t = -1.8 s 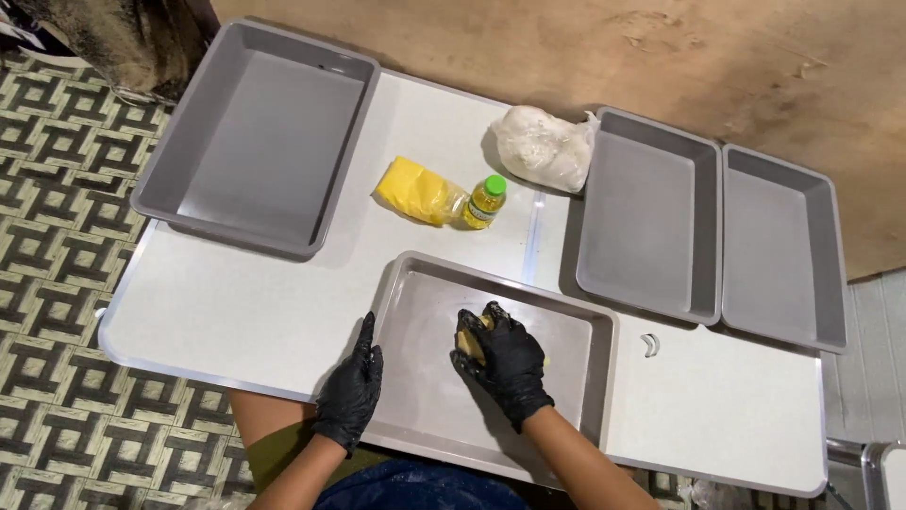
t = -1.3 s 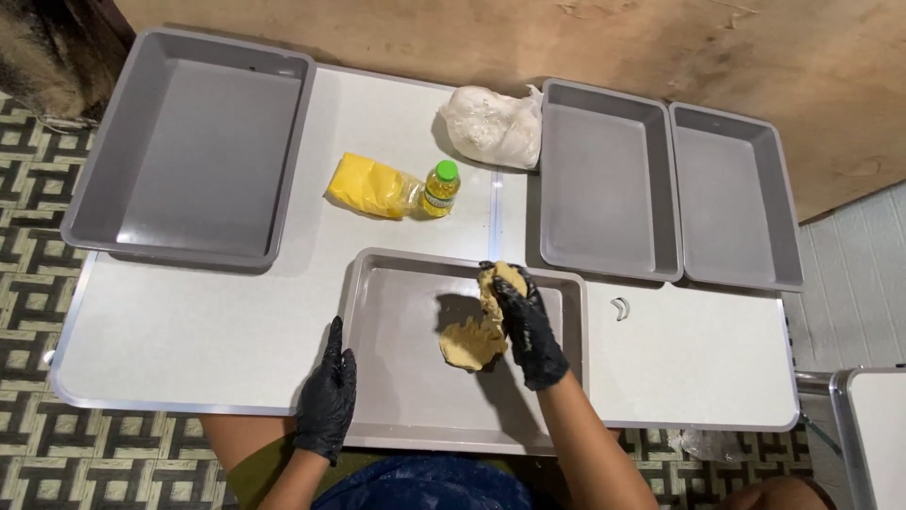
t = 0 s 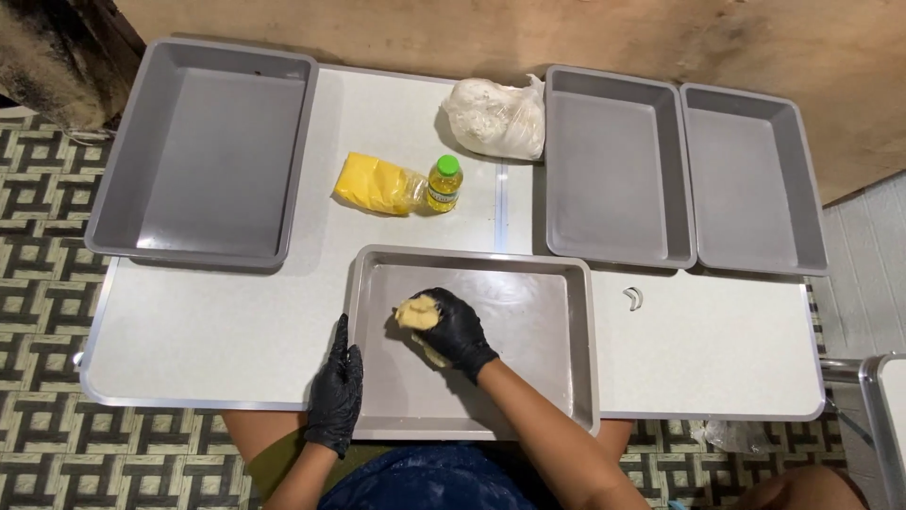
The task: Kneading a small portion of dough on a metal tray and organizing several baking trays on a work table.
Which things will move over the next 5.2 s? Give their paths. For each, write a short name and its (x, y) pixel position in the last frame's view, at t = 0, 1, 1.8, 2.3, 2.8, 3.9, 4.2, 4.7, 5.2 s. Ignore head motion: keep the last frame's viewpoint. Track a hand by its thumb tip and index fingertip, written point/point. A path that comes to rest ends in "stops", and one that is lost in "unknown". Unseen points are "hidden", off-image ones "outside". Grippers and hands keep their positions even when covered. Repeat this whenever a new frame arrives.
lump of yellow dough: (423, 323) (482, 314) (486, 293) (469, 319) (456, 317) (475, 296) (475, 304) (417, 320) (493, 280)
right hand: (407, 322)/(413, 311) (532, 297)/(526, 277) (481, 267)/(478, 256) (443, 372)/(441, 320) (454, 303)/(467, 282) (476, 343)/(463, 312) (519, 292)/(514, 275) (408, 330)/(412, 306) (475, 287)/(490, 249)

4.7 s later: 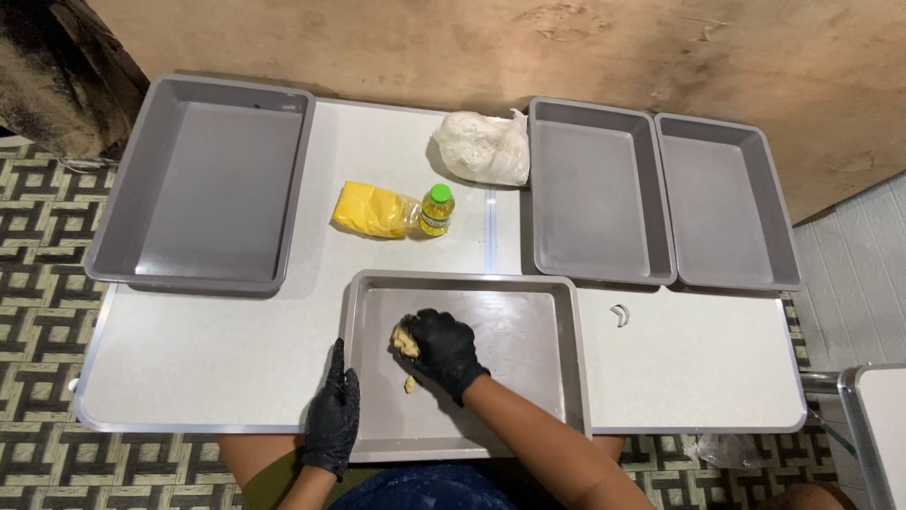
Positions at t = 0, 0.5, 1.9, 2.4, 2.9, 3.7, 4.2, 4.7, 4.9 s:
lump of yellow dough: (413, 341) (486, 302) (437, 318) (463, 321) (451, 325) (468, 371) (477, 354) (428, 398) (450, 371)
right hand: (405, 351)/(409, 328) (469, 307)/(483, 272) (427, 307)/(425, 293) (444, 384)/(441, 337) (455, 318)/(451, 286) (452, 389)/(448, 372) (458, 350)/(454, 336) (414, 434)/(411, 391) (437, 397)/(438, 374)

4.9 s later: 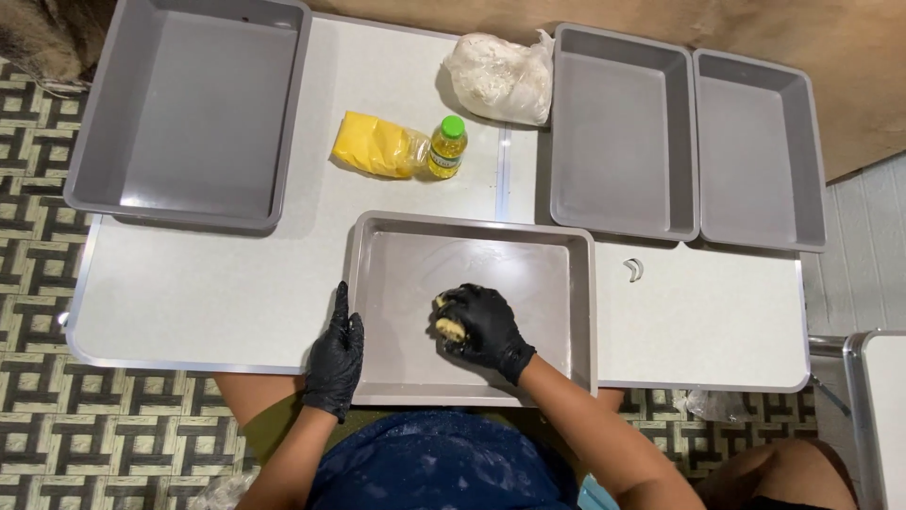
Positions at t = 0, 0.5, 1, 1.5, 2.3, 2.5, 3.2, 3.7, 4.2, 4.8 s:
lump of yellow dough: (452, 320) (610, 245) (468, 286) (465, 281) (476, 260) (612, 247) (455, 278) (405, 360) (530, 273) (378, 366)
left hand: (359, 316)/(349, 288) (362, 312)/(351, 296) (349, 328)/(333, 292) (348, 326)/(330, 290) (348, 325)/(332, 290) (349, 326)/(334, 290) (348, 325)/(331, 289) (357, 330)/(340, 295) stops
right hand: (437, 345)/(439, 323) (610, 224)/(612, 208) (469, 298)/(466, 265) (457, 288)/(468, 246) (477, 242)/(467, 233) (582, 268)/(620, 230) (437, 307)/(451, 250) (398, 380)/(385, 343) (516, 271)/(520, 261) (378, 389)/(363, 361)

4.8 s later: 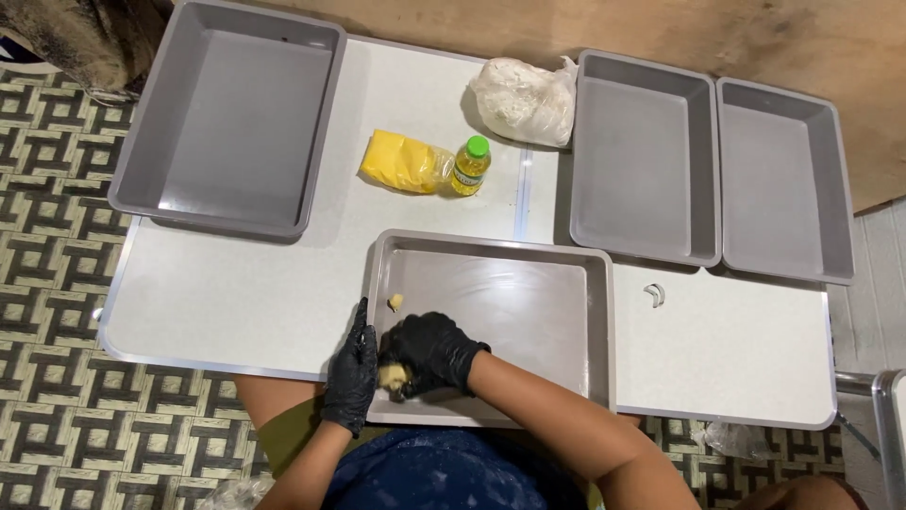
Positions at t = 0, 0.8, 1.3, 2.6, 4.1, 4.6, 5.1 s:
lump of yellow dough: (396, 373) (453, 329) (437, 322) (530, 321) (482, 320) (570, 269) (517, 304)
left hand: (371, 332)/(363, 303) (372, 335)/(362, 303) (373, 333)/(367, 302) (543, 314)/(545, 283) (403, 308)/(404, 275) (381, 300)/(394, 276) (373, 308)/(395, 278)
right hand: (396, 395)/(382, 366) (446, 347)/(445, 309) (391, 341)/(396, 331) (559, 291)/(551, 274) (471, 348)/(473, 293) (581, 250)/(576, 276) (521, 324)/(524, 282)

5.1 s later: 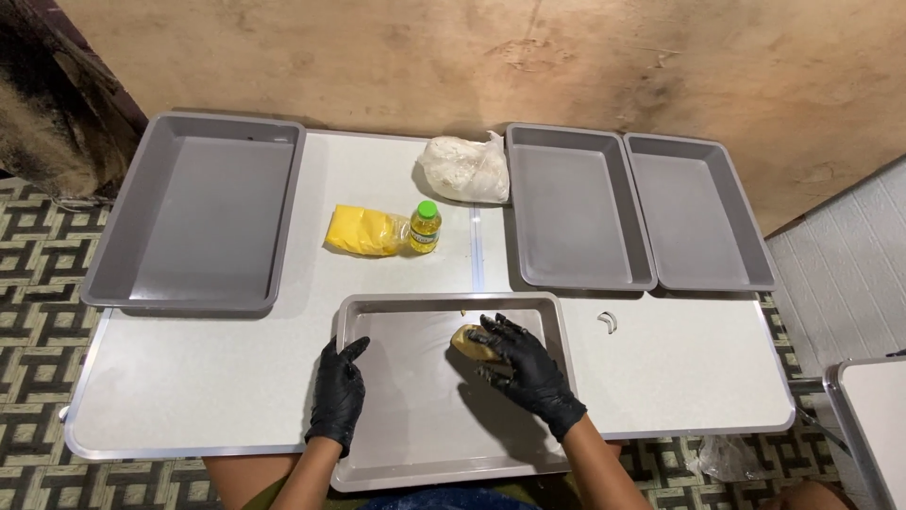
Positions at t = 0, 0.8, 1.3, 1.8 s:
lump of yellow dough: (477, 346) (425, 387) (482, 316) (485, 359)
right hand: (483, 364)/(480, 324) (419, 398)/(418, 363) (468, 326)/(484, 309) (492, 382)/(483, 349)

